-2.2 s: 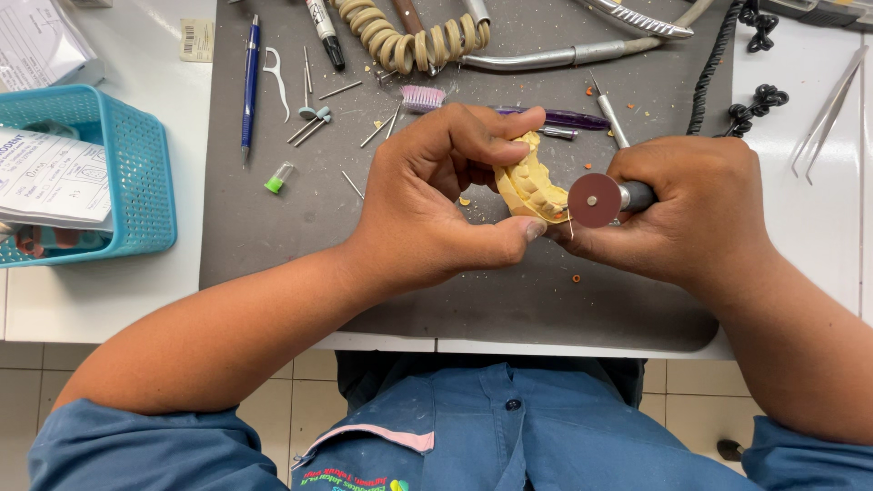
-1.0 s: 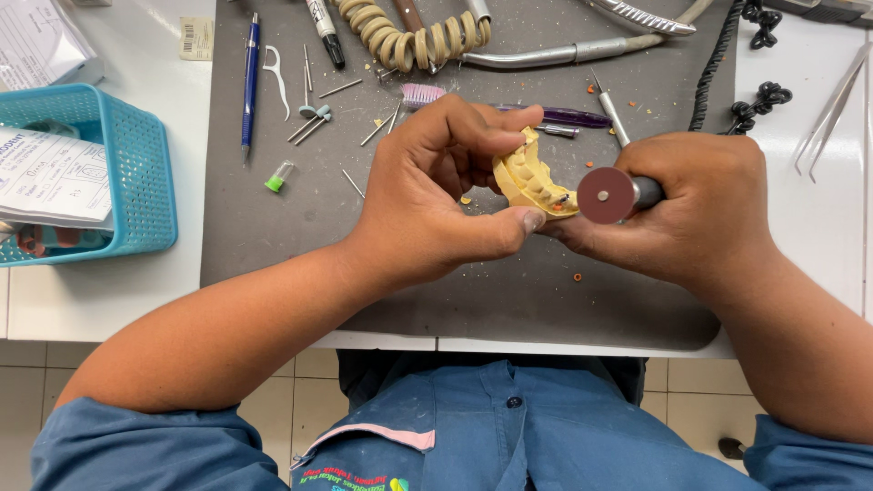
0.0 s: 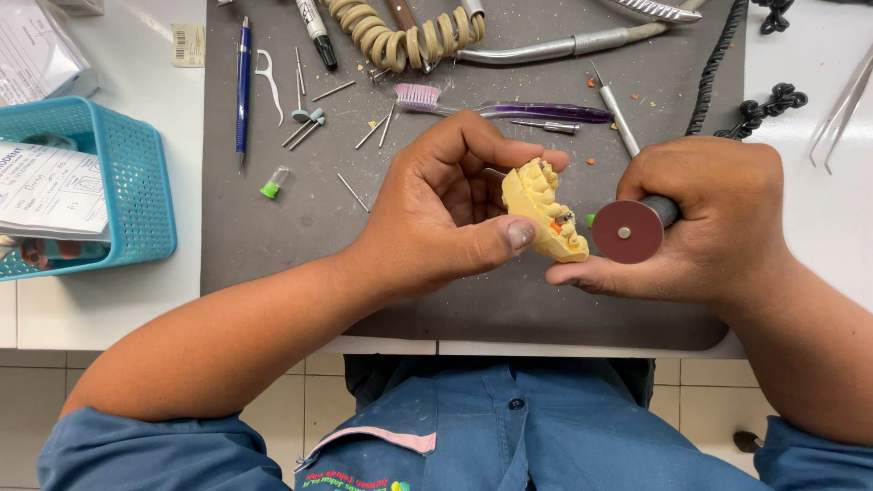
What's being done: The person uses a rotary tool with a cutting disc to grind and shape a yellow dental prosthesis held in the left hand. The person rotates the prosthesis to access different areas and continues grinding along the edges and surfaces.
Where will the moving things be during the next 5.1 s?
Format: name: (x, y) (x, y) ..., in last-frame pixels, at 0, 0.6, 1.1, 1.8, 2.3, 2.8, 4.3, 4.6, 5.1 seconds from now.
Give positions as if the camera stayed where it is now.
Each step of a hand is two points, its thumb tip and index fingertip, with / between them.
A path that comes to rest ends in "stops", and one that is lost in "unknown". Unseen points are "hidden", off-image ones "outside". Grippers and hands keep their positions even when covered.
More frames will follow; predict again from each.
yellow dental prosthesis model: (542, 211) (540, 210) (546, 220) (553, 230) (560, 232) stops
rotary tool with red cutting disc: (642, 224) (632, 227) (634, 225) (628, 237) stops
left hand: (523, 227)/(521, 178) (533, 249)/(547, 159) (531, 273)/(554, 157) (535, 280)/(561, 179) (541, 285)/(569, 179) (545, 283)/(581, 172) (544, 263)/(568, 191) stops
right hand: (556, 273)/(642, 226) (551, 286)/(634, 225) (554, 290)/(637, 227) (554, 293)/(628, 227) (561, 289)/(631, 227) (567, 287)/(636, 225) (567, 274)/(634, 219) stops

